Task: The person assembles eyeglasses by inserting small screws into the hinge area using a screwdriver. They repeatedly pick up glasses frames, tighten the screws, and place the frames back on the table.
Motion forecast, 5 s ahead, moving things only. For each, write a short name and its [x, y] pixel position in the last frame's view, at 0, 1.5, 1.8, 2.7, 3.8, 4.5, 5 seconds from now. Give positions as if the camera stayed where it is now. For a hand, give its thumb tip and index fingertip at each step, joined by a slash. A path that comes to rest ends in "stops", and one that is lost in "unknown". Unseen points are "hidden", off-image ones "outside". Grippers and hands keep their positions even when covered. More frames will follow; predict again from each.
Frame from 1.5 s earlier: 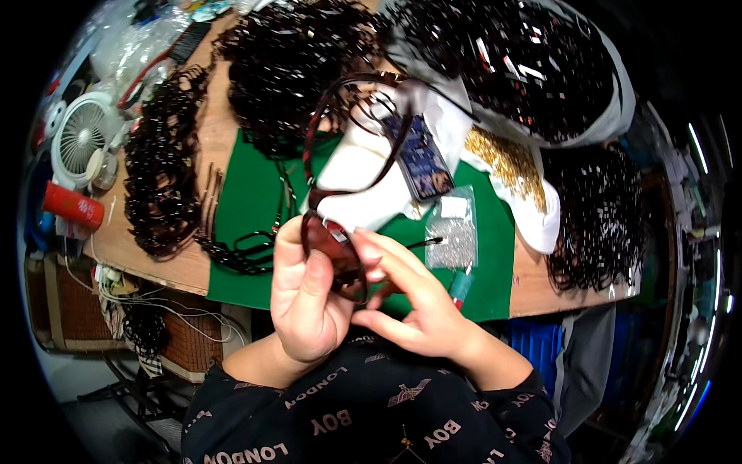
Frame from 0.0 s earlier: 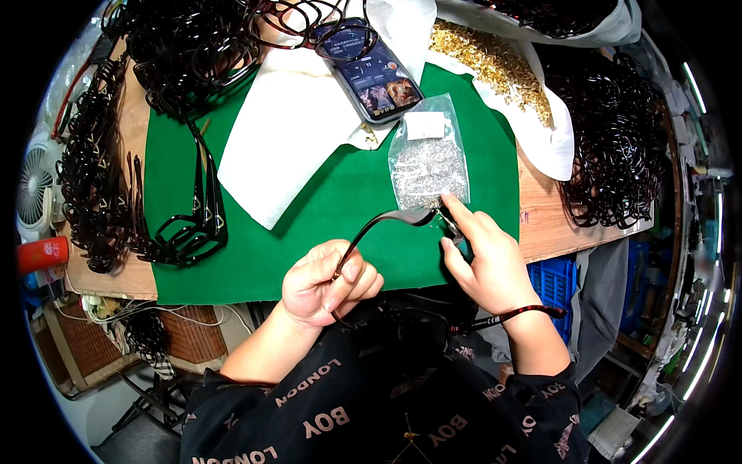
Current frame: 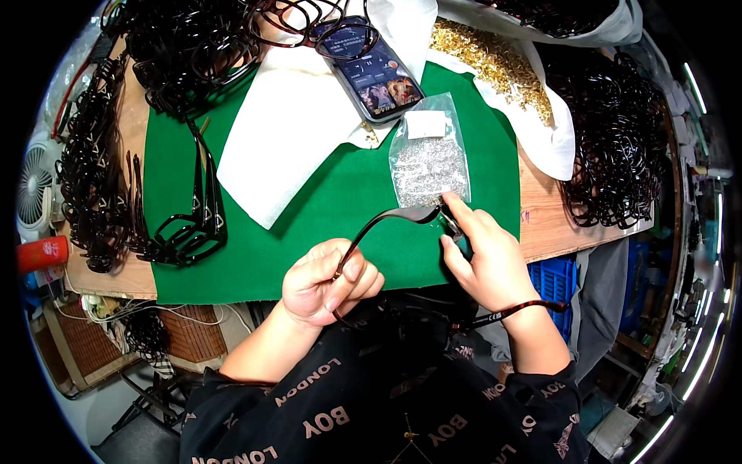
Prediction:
green and red electric screwdriver: [452, 226] [433, 310] [417, 308] [479, 259] hidden [435, 317] [439, 319]
tortoiseshell glasses frame: [412, 296] [383, 320] [383, 319] [282, 264] [397, 329] [402, 329] [408, 333]
left hand: [328, 253]/[349, 279] [349, 233]/[380, 246] [351, 235]/[379, 242] [187, 212]/[210, 178] [297, 254]/[334, 253] [361, 246]/[403, 248] [368, 254]/[409, 257]
right hand: [450, 241]/[450, 194] [418, 295]/[390, 275] [395, 280]/[371, 269] [465, 261]/[466, 230] [459, 270]/[451, 241] [419, 299]/[392, 283] [421, 285]/[392, 285]

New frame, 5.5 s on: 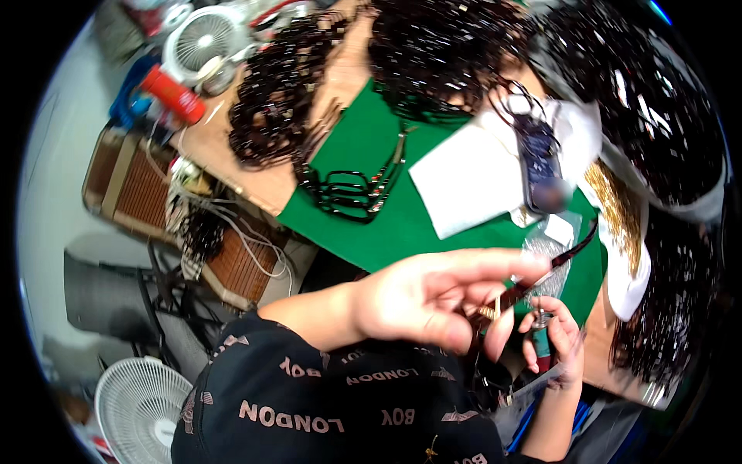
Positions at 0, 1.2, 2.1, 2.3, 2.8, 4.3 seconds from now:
green and red electric screwdriver: [540, 340] [553, 344] hidden hidden [502, 361] [547, 339]
tortoiseshell glasses frame: hidden [495, 138] [428, 272] [505, 339] [473, 365] [451, 244]
left hand: [474, 359]/[540, 278] [478, 58]/[479, 43] [363, 196]/[409, 144] [430, 300]/[500, 251] [484, 286]/[513, 269] [472, 297]/[492, 269]
right hand: [557, 317]/[535, 303] [544, 341]/[549, 322] [536, 333]/[542, 312] [537, 333]/[542, 314] [512, 332]/[488, 317] [543, 341]/[552, 319]

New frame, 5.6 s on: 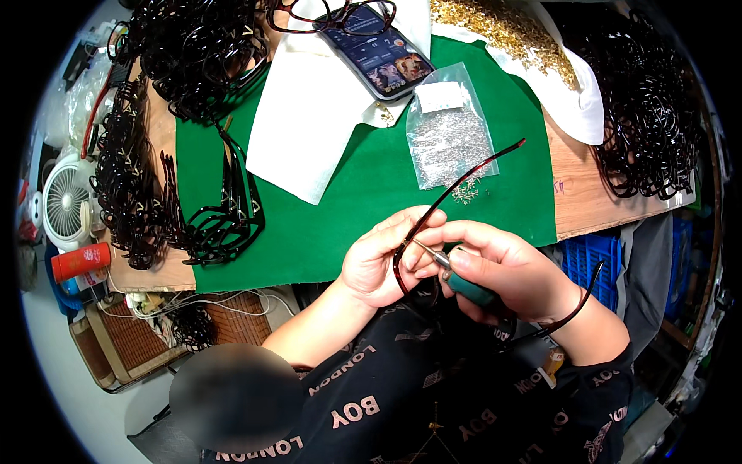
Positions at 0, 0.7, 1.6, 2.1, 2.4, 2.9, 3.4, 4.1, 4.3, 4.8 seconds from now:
green and red electric screwdriver: [470, 288] [475, 283] [529, 197] [553, 183] [550, 180] [552, 181] [549, 186] [558, 211] [543, 196] [544, 196]
tortoiseshell glasses frame: [441, 307] [463, 307] [214, 216] hidden hidden hidden hidden hidden hidden hidden
stack of nested glasses frames: [220, 223] [220, 223] [220, 223] [220, 223] [220, 223] [220, 223] [222, 240] [157, 78] [128, 120] hidden
long pile of dark glasses frames: [128, 174] [128, 174] [128, 174] [134, 175] [136, 180] [141, 180] [127, 169] stops
left hand: [398, 215]/[439, 212] [416, 215]/[450, 204] [269, 243]/[265, 218] [131, 231]/[116, 231] [113, 191]/[109, 192] [103, 152]/[112, 172] [221, 270]/[225, 241] [138, 88]/[139, 87] [109, 137]/[112, 137] [227, 16]/outside
right hand: [453, 257]/[422, 248] [464, 243]/[439, 245] [535, 165]/[507, 162] [545, 153]/[525, 155] [543, 151]/[523, 152] [552, 160]/[531, 158] [552, 166]/[527, 163] [562, 190]/[540, 189] [557, 174]/[527, 169] [566, 175]/[525, 159]

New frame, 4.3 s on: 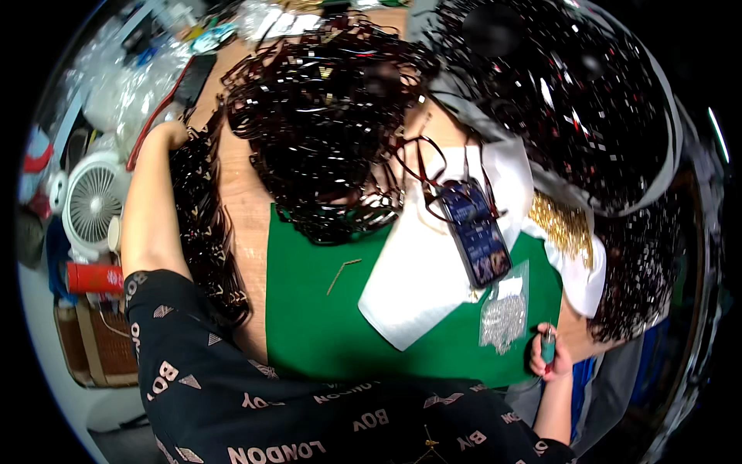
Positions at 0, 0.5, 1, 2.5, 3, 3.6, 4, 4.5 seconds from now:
green and red electric screwdriver: [547, 347] [549, 351] [527, 361] hidden hidden hidden hidden [500, 412]
tortoiseshell glasses frame: [425, 172] [425, 172] [419, 236] [470, 407] [470, 412] stops
left hand: [174, 142]/[175, 142] [410, 169]/[435, 155] [435, 226]/[455, 206] [471, 372]/[487, 371] stops
right hand: [561, 334]/[542, 327] [567, 340]/[544, 325] [525, 364]/[530, 344] [515, 370]/[517, 352] [519, 374]/[520, 356] [522, 374]/[524, 357] [520, 375]/[522, 356] [497, 400]/[481, 390]

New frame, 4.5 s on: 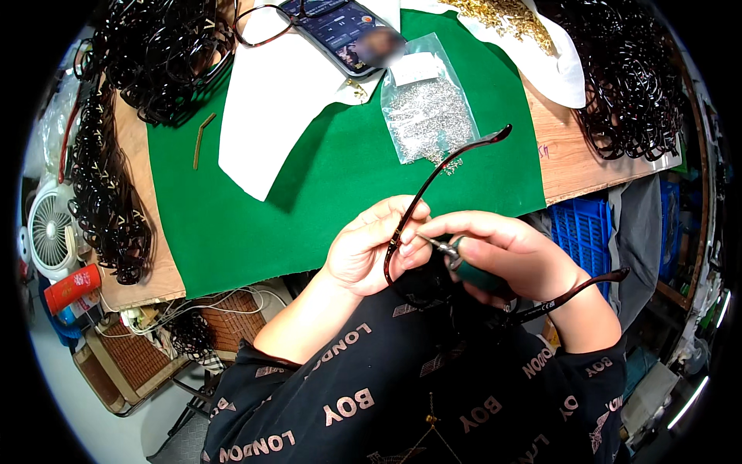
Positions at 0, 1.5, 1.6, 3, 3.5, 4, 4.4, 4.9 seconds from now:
green and red electric screwdriver: [473, 271] [501, 193] [499, 191] [450, 258] [476, 246] [509, 204] [492, 188] [482, 212]
tortoiseshell glasses frame: [438, 290] [272, 195] [273, 195] [430, 286] [330, 305] [226, 258] [183, 233] [183, 233]
tortoiseshell glasses frame: [290, 19] [290, 19] [290, 19] [290, 19] [290, 19] [280, 11] [290, 36] [231, 251]
left hand: [386, 213]/[422, 206] [344, 213]/[325, 167] [343, 209]/[327, 168] [379, 189]/[413, 192] [273, 339]/[294, 319] [223, 40]/[222, 9] [205, 13]/outside [123, 314]/[120, 295]
right hand: [458, 249]/[426, 238] [503, 202]/[496, 173] [501, 203]/[493, 173] [436, 218]/[403, 221] [465, 210]/[435, 209] [503, 191]/[483, 156] [495, 197]/[483, 163] [490, 197]/[475, 165]

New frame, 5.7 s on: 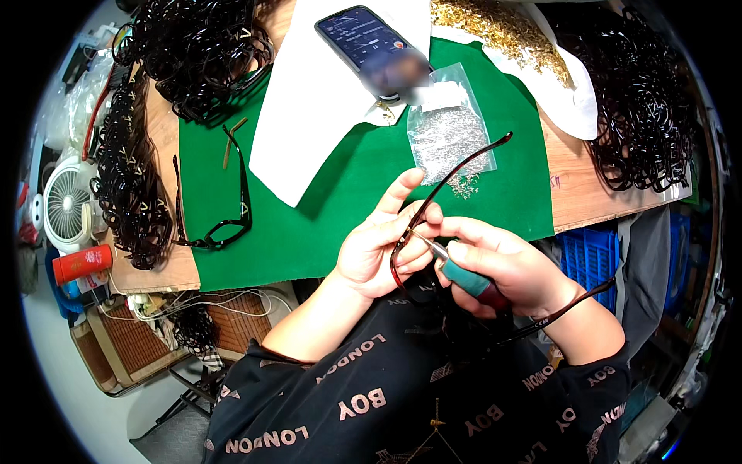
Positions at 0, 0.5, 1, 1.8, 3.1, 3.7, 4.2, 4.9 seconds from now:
green and red electric screwdriver: [467, 278] [467, 273] [519, 219] hidden [475, 279] [510, 221] [514, 220] [509, 233]
tortoiseshell glasses frame: [438, 302] [447, 295] [308, 209] [355, 289] [450, 298] [163, 295] [214, 219] [214, 219]
bunch of dark glasses frames: hidden hidden hidden hidden hidden hidden [214, 92] [247, 91]
left hand: [401, 215]/[418, 168] [396, 231]/[420, 202] [281, 195]/[257, 159] [241, 328]/[252, 288] [406, 214]/[446, 210] [218, 280]/[199, 267] [199, 118]/[180, 112] [217, 124]/[208, 118]
right hand: [451, 241]/[424, 236] [456, 255]/[438, 232] [519, 230]/[516, 197] [511, 237]/[509, 205] [459, 247]/[431, 242] [506, 195]/[484, 187] [517, 195]/[491, 177] [510, 236]/[497, 206]

